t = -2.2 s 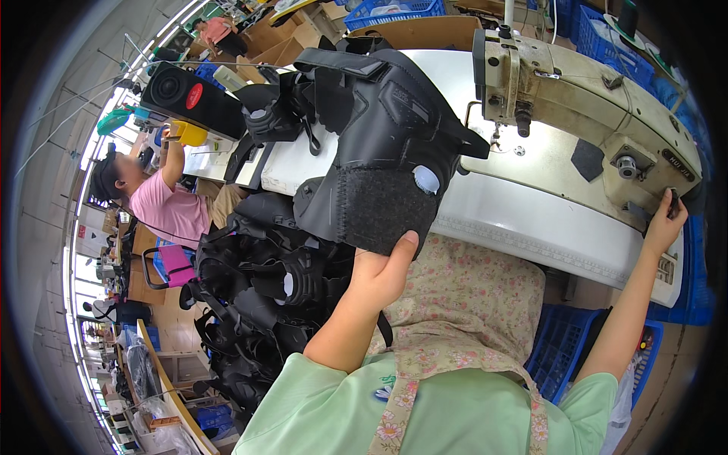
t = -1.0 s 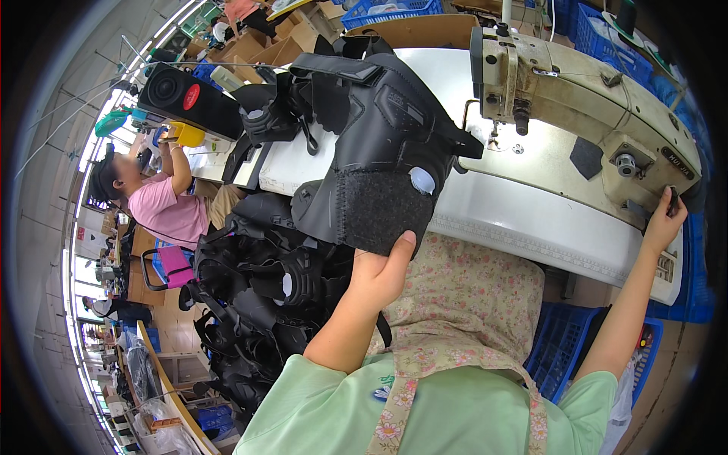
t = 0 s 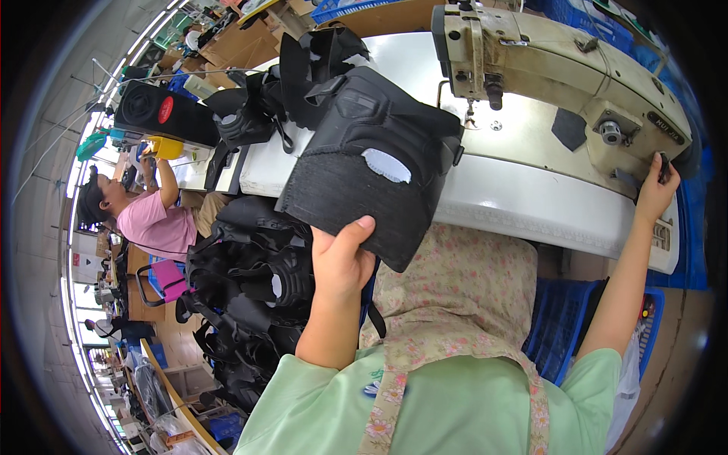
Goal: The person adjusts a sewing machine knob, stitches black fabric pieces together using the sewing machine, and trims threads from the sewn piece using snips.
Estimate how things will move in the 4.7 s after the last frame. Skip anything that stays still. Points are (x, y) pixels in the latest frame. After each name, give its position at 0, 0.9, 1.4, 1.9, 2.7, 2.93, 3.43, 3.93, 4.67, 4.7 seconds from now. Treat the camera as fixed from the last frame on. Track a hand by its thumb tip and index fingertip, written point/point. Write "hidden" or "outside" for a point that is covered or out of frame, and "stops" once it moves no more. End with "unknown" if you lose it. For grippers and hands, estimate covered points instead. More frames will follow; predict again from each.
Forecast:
black shoe upper with stitched gray toe panel: (375, 163) (384, 170) (391, 173) (396, 175) (398, 172) (399, 170) (391, 173) (380, 175) outside outside
left hand: (367, 226)/(348, 175) (350, 220)/(341, 176) (341, 212)/(345, 178) (334, 207)/(352, 176) (334, 202)/(355, 174) (335, 203)/(349, 173) (331, 200)/(345, 176) (322, 210)/(336, 181) outside outside
right hand: (655, 154)/(663, 162) (655, 154)/(663, 162) (655, 154)/(664, 163) (655, 153)/(664, 164) (656, 154)/(665, 163) (653, 154)/(663, 161) (649, 155)/(660, 164) (648, 153)/(660, 157) (583, 227)/(594, 219) (584, 227)/(594, 222)

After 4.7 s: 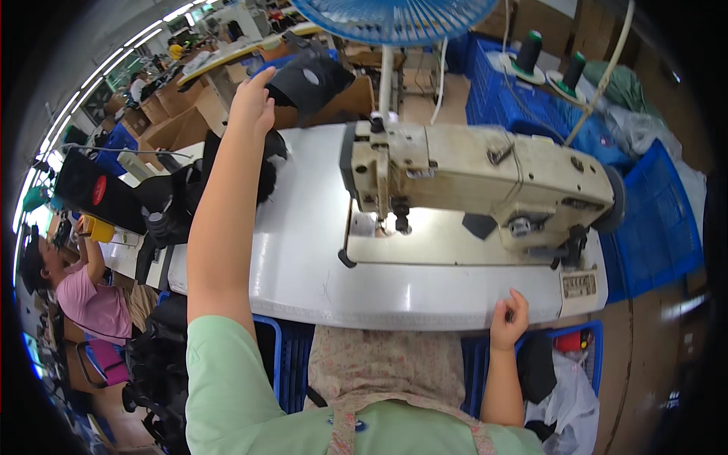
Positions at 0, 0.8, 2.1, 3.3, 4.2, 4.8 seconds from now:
black shoe upper with scalloped flap: (268, 163) (268, 163) (179, 229) (398, 341) (381, 323) (372, 293)
gray curved fabric panel: hidden hidden hidden hidden (535, 362) (426, 241)
left hand: (268, 71)/(265, 73) (279, 328)/(287, 321) (144, 234)/(146, 215) (359, 286)/(382, 263) (358, 288)/(386, 268) (362, 283)/(376, 257)
right hand: (502, 301)/(511, 294) (567, 277)/(568, 270) (428, 335)/(422, 318) (434, 346)/(425, 329) (534, 374)/(555, 363) (440, 267)/(428, 236)

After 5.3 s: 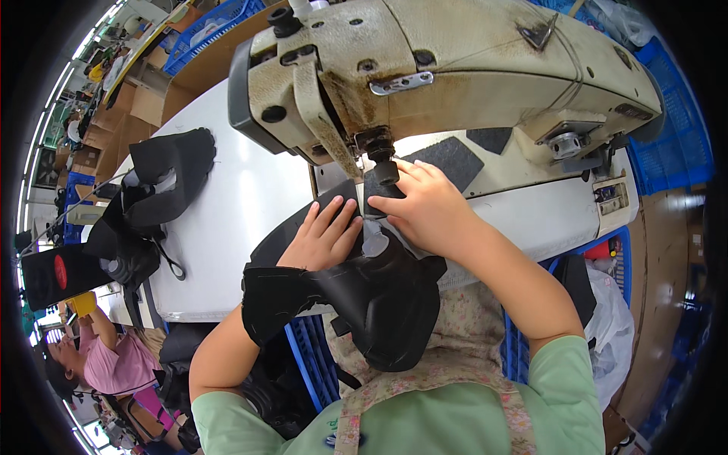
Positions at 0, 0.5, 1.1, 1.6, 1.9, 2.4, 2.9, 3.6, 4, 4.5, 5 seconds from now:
black shoe upper with scalloped flap: (353, 284) (352, 289) (359, 287) (363, 286) (358, 274) (358, 265) (358, 264) (355, 261) (355, 261) (353, 258) (363, 267)
gray curved fabric panel: (427, 173) (418, 172) (421, 168) (420, 165) (421, 158) (418, 155) (418, 155) (419, 154) (420, 153) (417, 150) (414, 158)
left hand: (344, 250)/(357, 219) (339, 248)/(356, 217) (347, 246)/(363, 216) (346, 244)/(362, 214) (351, 245)/(361, 207) (345, 234)/(361, 196) (344, 232)/(361, 196) (341, 233)/(361, 197) (343, 236)/(362, 198) (348, 235)/(363, 192) (341, 230)/(362, 197)
right hand: (394, 217)/(381, 202) (391, 220)/(375, 208) (394, 217)/(378, 207) (395, 213)/(378, 205) (393, 206)/(377, 198) (389, 196)/(375, 188) (390, 198)/(374, 188) (389, 198)/(374, 188) (391, 197)/(375, 189) (389, 195)/(375, 187) (381, 224)/(381, 213)

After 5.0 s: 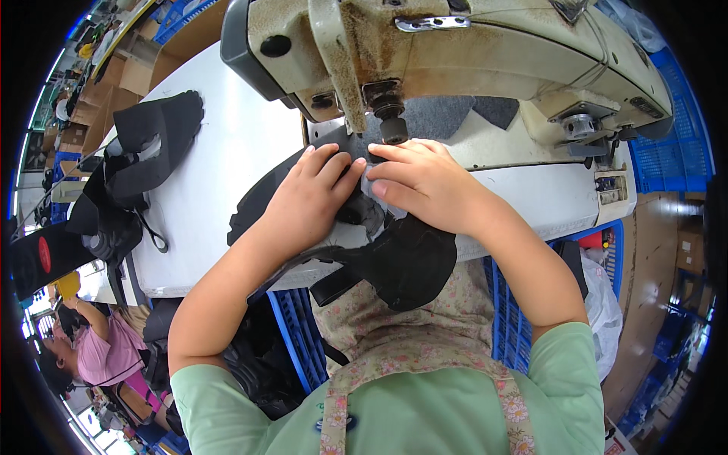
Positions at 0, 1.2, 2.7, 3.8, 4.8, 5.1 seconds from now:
black shoe upper with scalloped flap: (358, 237) (343, 193) (316, 187) (307, 184) (304, 190) (307, 199)
gray curved fabric panel: (419, 123) (409, 112) (414, 155) (396, 165) (392, 153) (396, 158)
left hand: (336, 196)/(360, 162) (333, 139)/(335, 125) (361, 200)/(351, 181) (354, 202)/(346, 163) (373, 219)/(361, 179) (375, 224)/(363, 186)
right hand: (381, 189)/(379, 179) (374, 133)/(376, 143) (366, 188)/(376, 185) (395, 173)/(390, 143) (402, 167)/(392, 143) (403, 174)/(388, 155)

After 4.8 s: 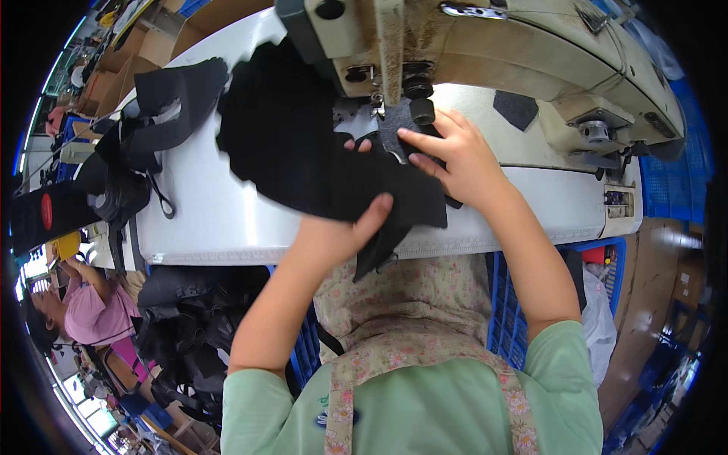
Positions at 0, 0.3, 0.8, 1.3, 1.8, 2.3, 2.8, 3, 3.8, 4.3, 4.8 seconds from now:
black shoe upper with scalloped flap: (318, 165) (321, 174) (320, 164) (320, 137) (319, 148) (309, 129) (303, 108) (302, 119) (308, 132) (304, 117) (306, 107)
gray curved fabric panel: (409, 139) (413, 144) (411, 137) (409, 120) (412, 123) (407, 117) (410, 112) (411, 112) (407, 118) stops
left hand: (385, 200)/(377, 160) (386, 206)/(378, 168) (385, 196)/(373, 156) (382, 170)/(363, 128) (383, 181)/(361, 135) (366, 155)/(352, 117) (351, 175)/(309, 133) (378, 192)/(367, 120) (367, 185)/(378, 137) (338, 176)/(363, 135) (322, 165)/(357, 132)
right hand: (418, 154)/(410, 129) (419, 160)/(405, 140) (415, 154)/(404, 136) (411, 137)/(402, 120) (428, 148)/(407, 136) (421, 136)/(399, 124) (423, 141)/(399, 125) (425, 146)/(396, 122) (435, 127)/(411, 119) (417, 159)/(400, 140) (401, 169)/(387, 145)

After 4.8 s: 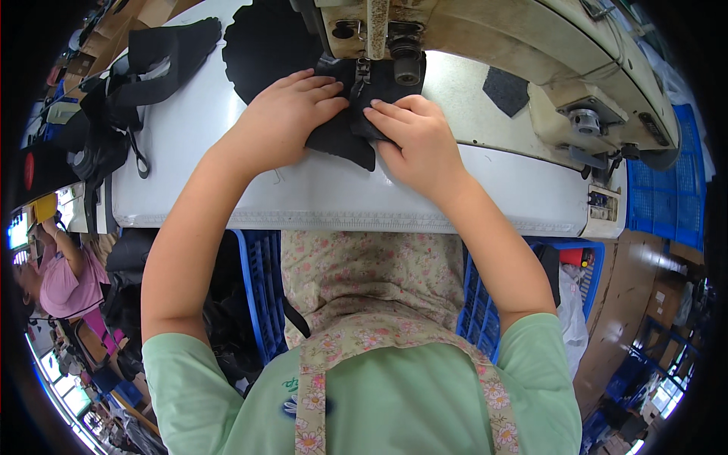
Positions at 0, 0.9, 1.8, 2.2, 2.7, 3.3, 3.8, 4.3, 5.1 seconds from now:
black shoe upper with scalloped flap: (296, 68) (294, 72) (296, 77) (299, 76) (300, 76) (298, 78) (292, 85) (291, 77) (291, 57)
left hand: (305, 128)/(343, 98) (324, 124)/(353, 86) (325, 133)/(356, 99) (330, 127)/(359, 93) (337, 116)/(360, 87) (349, 109)/(367, 82) (340, 126)/(357, 92) (323, 120)/(351, 91) (311, 108)/(345, 72)
right hand: (385, 140)/(373, 114) (404, 114)/(385, 91) (408, 109)/(380, 100) (414, 103)/(384, 94) (417, 98)/(391, 95) (415, 90)/(392, 89) (412, 94)/(389, 91) (407, 104)/(385, 97) (410, 103)/(385, 92)

